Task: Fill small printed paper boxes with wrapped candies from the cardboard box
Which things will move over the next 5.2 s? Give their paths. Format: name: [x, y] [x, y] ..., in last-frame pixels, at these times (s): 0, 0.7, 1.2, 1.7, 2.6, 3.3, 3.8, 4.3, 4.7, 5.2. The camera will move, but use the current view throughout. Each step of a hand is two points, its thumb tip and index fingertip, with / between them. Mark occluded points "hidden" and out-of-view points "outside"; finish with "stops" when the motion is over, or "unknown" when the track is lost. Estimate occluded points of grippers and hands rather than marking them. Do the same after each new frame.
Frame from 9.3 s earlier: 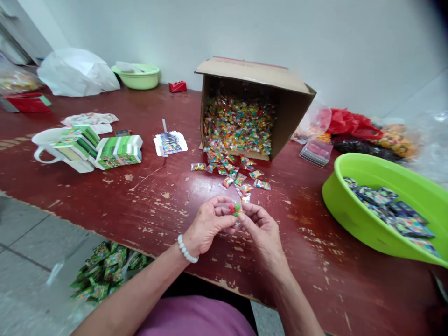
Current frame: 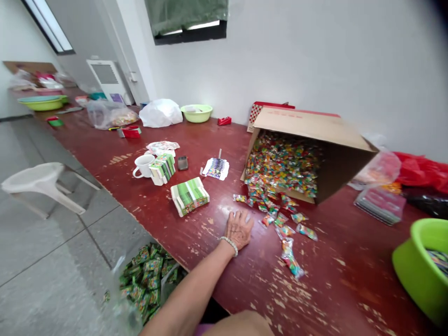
clear candy packet with blue and orange sweets: hidden hidden [256, 195] [271, 237] [266, 251] [274, 234] stops
left hand: [250, 228]/[251, 225] [256, 191]/[251, 183] [256, 192]/[251, 186] [273, 228]/[264, 216] [269, 243]/[259, 231] [251, 210]/[247, 197] [265, 185]/[261, 174] [272, 181]/[274, 177] [284, 182]/[287, 175] [277, 175]/[276, 175]

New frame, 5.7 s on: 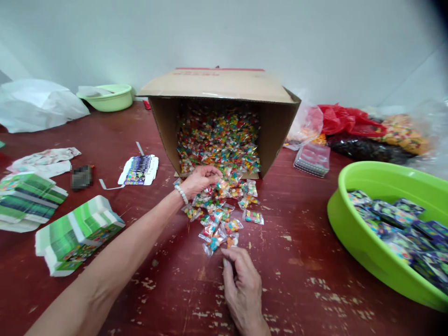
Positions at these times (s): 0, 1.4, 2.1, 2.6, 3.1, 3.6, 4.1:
left hand: [222, 179]/[222, 178] [242, 173]/[246, 171] [236, 176]/[238, 169] [238, 164]/[241, 153] [220, 164]/[225, 158] [208, 160]/[206, 159] [207, 161]/[205, 162]

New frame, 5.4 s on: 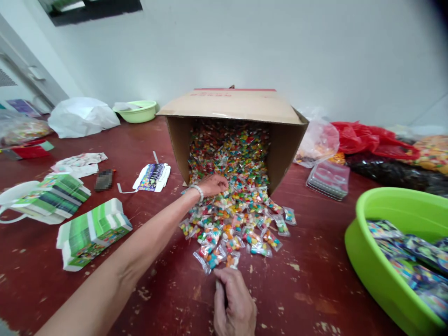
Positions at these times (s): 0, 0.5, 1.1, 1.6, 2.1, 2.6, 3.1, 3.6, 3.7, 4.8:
clear candy packet with teal sweets: hidden hidden [224, 192] [194, 258] [190, 298] [184, 312] [222, 307] hidden hidden [247, 278]
stack of flat green paper boxes: [94, 233] [94, 233] [94, 233] [94, 233] [94, 233] [94, 233] [94, 233] [102, 232] [104, 229] [84, 221]
left hand: [223, 186]/[226, 188] [236, 183]/[236, 176] [217, 191]/[216, 191] [178, 271]/[179, 266] outside/[167, 322] outside [86, 300]/[99, 280] [99, 255]/[95, 216] [99, 250]/[93, 215] [69, 244]/[78, 220]
right hand: [227, 288]/[215, 274] [227, 288]/[216, 273] [224, 287]/[215, 277] [208, 299]/[219, 269] outside/[191, 303] outside/[183, 318] outside/[218, 318] outside/[206, 321] outside/[205, 321] [242, 302]/[241, 284]

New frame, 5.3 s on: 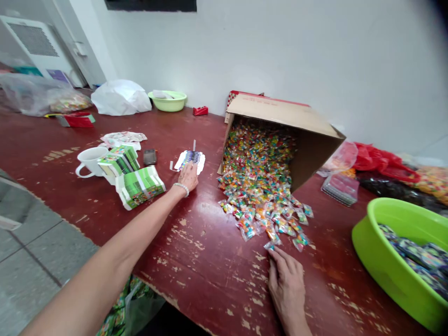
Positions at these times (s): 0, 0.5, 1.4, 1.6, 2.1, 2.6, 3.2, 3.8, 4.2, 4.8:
small purple printed paper box: hidden hidden hidden hidden [190, 158] [238, 264] [229, 300] [232, 287] [228, 297] [222, 303]
right hand: [273, 261]/[270, 250] [273, 260]/[270, 249] [274, 260]/[270, 249] [274, 260]/[269, 249] [275, 261]/[273, 250] [260, 254]/[253, 244] [244, 291]/[241, 254] [244, 276]/[249, 257] [238, 284]/[232, 270] [235, 285]/[233, 283]

